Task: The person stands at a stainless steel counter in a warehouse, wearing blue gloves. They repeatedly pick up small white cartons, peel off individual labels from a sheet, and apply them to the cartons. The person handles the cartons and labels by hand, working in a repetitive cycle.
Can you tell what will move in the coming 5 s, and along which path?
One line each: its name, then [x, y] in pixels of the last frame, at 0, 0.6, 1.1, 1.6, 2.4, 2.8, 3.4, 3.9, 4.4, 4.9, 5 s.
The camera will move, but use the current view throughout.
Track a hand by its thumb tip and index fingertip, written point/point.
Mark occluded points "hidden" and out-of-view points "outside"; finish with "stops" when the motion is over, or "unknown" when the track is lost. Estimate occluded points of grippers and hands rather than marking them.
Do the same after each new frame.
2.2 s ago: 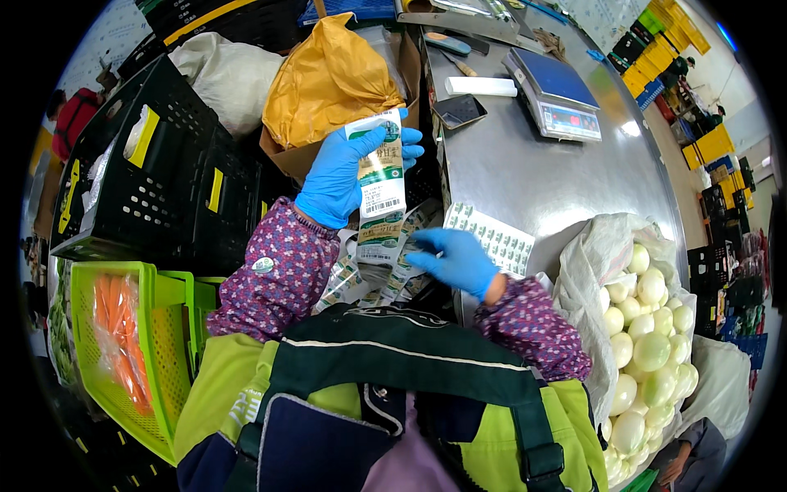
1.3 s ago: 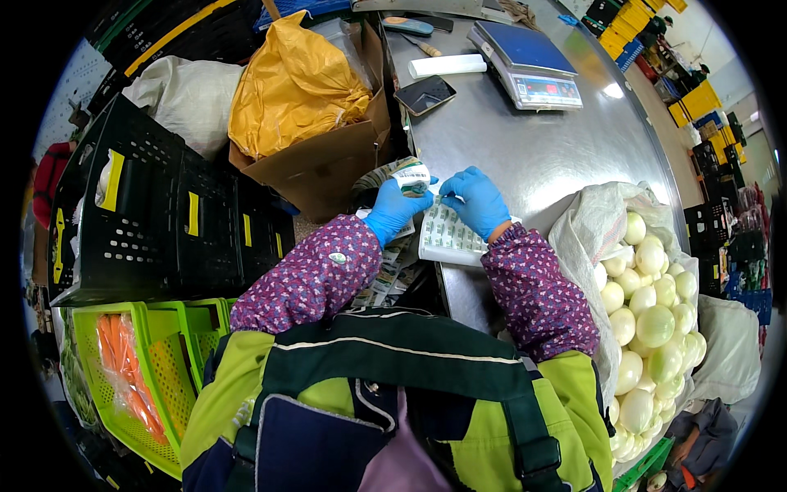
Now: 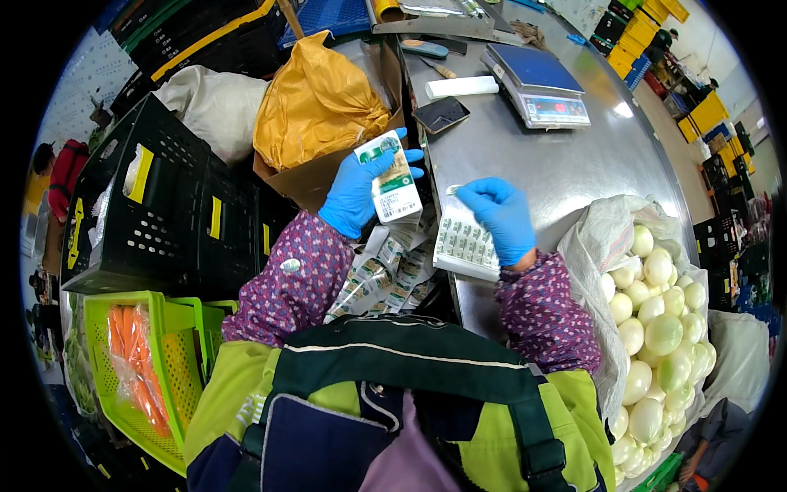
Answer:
long strip of green and white barcode labels: [391, 181] [400, 194] [386, 196] [386, 187] [344, 188] [397, 205] [403, 185] [406, 191] [407, 195] [414, 194] [417, 194]
white sheet of small green stickers: [467, 242] [467, 242] [467, 242] [467, 242] [467, 242] [480, 254] [459, 238] [462, 242] [465, 242] stops
left hand: [392, 149]/[404, 135] [405, 166]/[417, 151] [382, 146]/[399, 131] [384, 157]/[402, 143] [335, 138]/[348, 113] [421, 194]/[421, 174] [429, 200]/[428, 190] [429, 206]/[428, 198] [432, 209]/[428, 204] [437, 211]/[433, 204] [438, 211]/[435, 204]
right hand: [462, 193]/[463, 193] [422, 204]/[427, 201] [403, 249]/[411, 242] [412, 193]/[420, 180] [411, 266]/[411, 259] [490, 240]/[496, 226] [496, 233]/[494, 215] [506, 222]/[507, 219] [520, 215]/[519, 209] [508, 224]/[503, 215] [509, 226]/[503, 218]

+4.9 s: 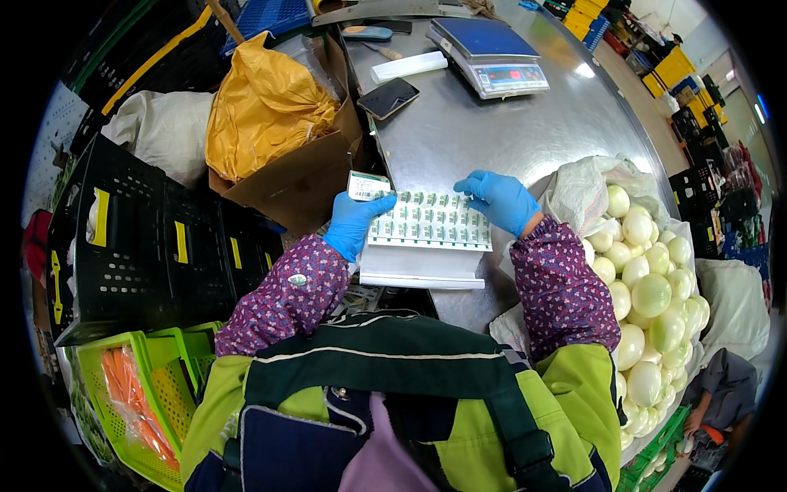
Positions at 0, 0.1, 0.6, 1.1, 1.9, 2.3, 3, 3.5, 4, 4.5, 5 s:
long strip of green and white barcode labels: [368, 186] [370, 185] [389, 192] [329, 178] [348, 187] [347, 189] [336, 187] [336, 177] [334, 184] [335, 185] [328, 181]
white sheet of small green stickers: [427, 232] [429, 233] [449, 233] [392, 241] stops
left hand: [394, 200]/[390, 193] [395, 200]/[391, 192] [407, 192]/[409, 190] [317, 128]/[337, 116] [345, 146]/[365, 134] [340, 148]/[361, 134] [328, 142]/[344, 123] [330, 146]/[353, 129] [324, 145]/[339, 129] [329, 155]/[350, 139] [314, 145]/[333, 127]
right hand: [472, 202]/[464, 194] [473, 204]/[466, 197] [501, 199]/[500, 195] [480, 172]/[479, 179] [376, 192]/[380, 191] [379, 195]/[386, 184] [364, 175]/[370, 154] [360, 193]/[371, 182] [364, 167]/[369, 142] [362, 167]/[382, 151] [367, 189]/[369, 165]

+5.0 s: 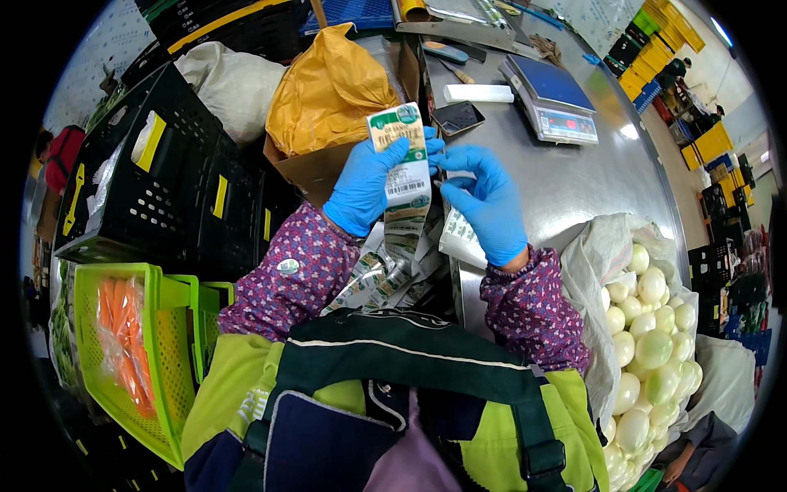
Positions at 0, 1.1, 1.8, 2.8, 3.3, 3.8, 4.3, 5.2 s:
long strip of green and white barcode labels: [405, 175] [405, 210] [438, 203] [426, 214] [426, 202] [435, 209] [415, 196] [425, 180]
white sheet of small green stickers: [464, 239] [464, 239] [491, 244] [511, 239] stops
left hand: [405, 138]/[420, 129] [430, 169]/[432, 153] [456, 217]/[451, 210] [443, 171]/[451, 170] [446, 163]/[451, 141] [448, 176]/[452, 159] [423, 135]/[439, 128] [431, 151]/[446, 145]
right hand: [440, 191]/[448, 171] [482, 231]/[480, 219] [499, 228]/[497, 222] [522, 220]/[520, 218] [469, 209]/[469, 209] [449, 203]/[455, 204] [436, 237]/[442, 235] [437, 208]/[448, 208]

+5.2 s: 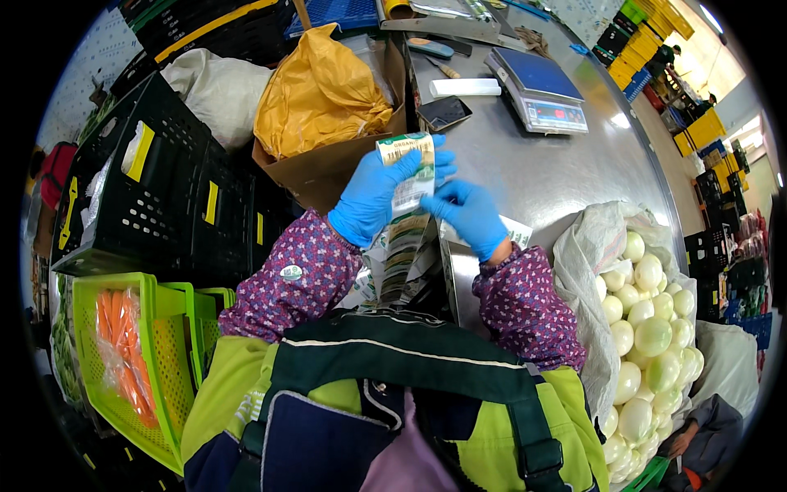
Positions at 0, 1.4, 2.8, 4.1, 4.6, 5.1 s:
long strip of green and white barcode labels: [409, 176] [401, 192] [408, 181] [436, 187] [419, 212] [415, 205]
white sheet of small green stickers: [498, 235] [498, 235] [498, 235] [474, 222] [500, 234] [500, 234]
left hand: [413, 147]/[429, 140] [391, 133]/[415, 134] [409, 153]/[426, 145] [452, 203]/[450, 185] [436, 183]/[436, 174] [425, 160]/[434, 157]
right hand: [424, 204]/[435, 203] [417, 240]/[424, 238] [421, 213]/[430, 212] [469, 207]/[464, 206] [490, 200]/[488, 194] [449, 205]/[451, 206]

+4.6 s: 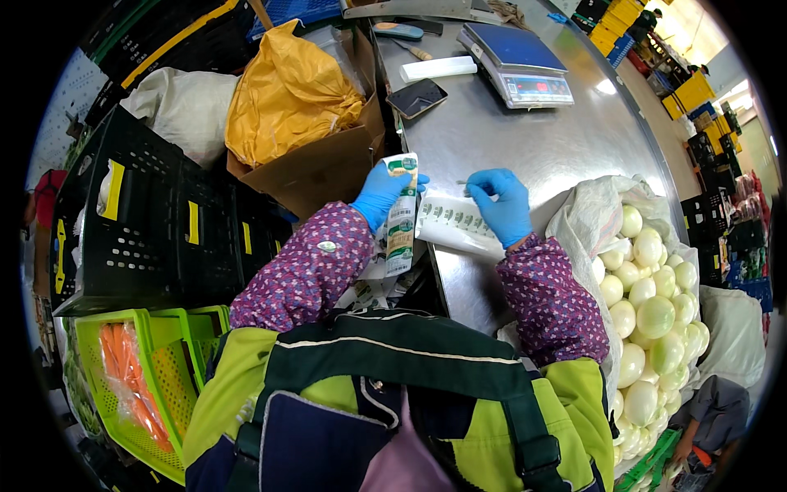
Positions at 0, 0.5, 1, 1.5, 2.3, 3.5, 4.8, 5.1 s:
long strip of green and white barcode labels: [401, 207] [391, 205] [396, 208] [381, 207] [388, 196] [406, 169] [389, 183] [393, 184]
left hand: [415, 174]/[415, 164] [395, 156]/[407, 151] [397, 163]/[407, 150] [372, 136]/[392, 126] [383, 152]/[397, 137] [436, 195]/[435, 166] [412, 192]/[410, 187] [416, 193]/[414, 187]
right hand: [473, 189]/[471, 182] [427, 201]/[430, 202] [413, 200]/[418, 199] [402, 226]/[407, 225] [406, 172]/[418, 158] [487, 216]/[489, 213] [511, 195]/[512, 192] [498, 203]/[490, 192]

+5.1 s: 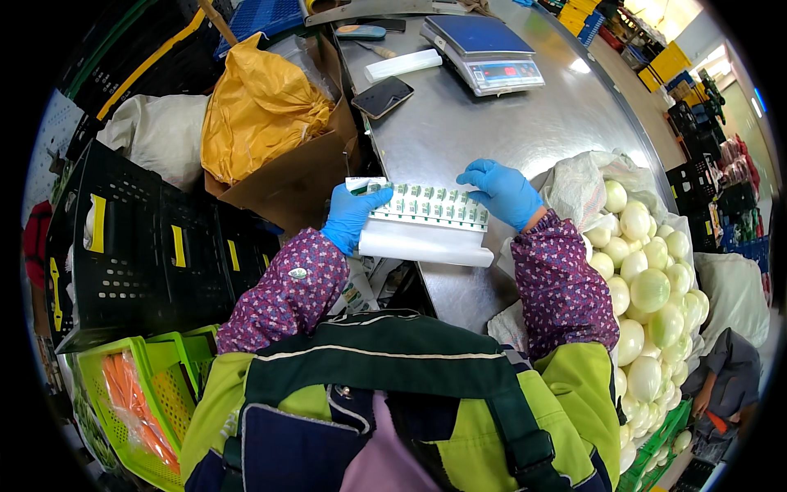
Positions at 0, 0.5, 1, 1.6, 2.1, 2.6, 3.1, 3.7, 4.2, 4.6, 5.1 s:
long strip of green and white barcode labels: [365, 186] [367, 190] [366, 191] [344, 165] [354, 187] [355, 190] [347, 184] [346, 200] [346, 183] stops
left hand: [388, 192]/[386, 186] [389, 193]/[390, 189] [368, 159]/[382, 160] [337, 122]/[360, 118] [350, 147]/[373, 140] [339, 146]/[367, 140] [340, 152]/[360, 140] [328, 144]/[354, 133] [341, 154]/[360, 143] [339, 159]/[364, 147] [336, 151]/[356, 141]
right hand: [473, 193]/[463, 182] [474, 211]/[462, 208] [492, 187]/[491, 184] [437, 178]/[439, 179] [388, 195]/[391, 192] [376, 212]/[381, 213] [381, 194]/[387, 177] [373, 235]/[379, 233] [373, 185]/[375, 170] [379, 193]/[389, 185] [374, 192]/[375, 160]

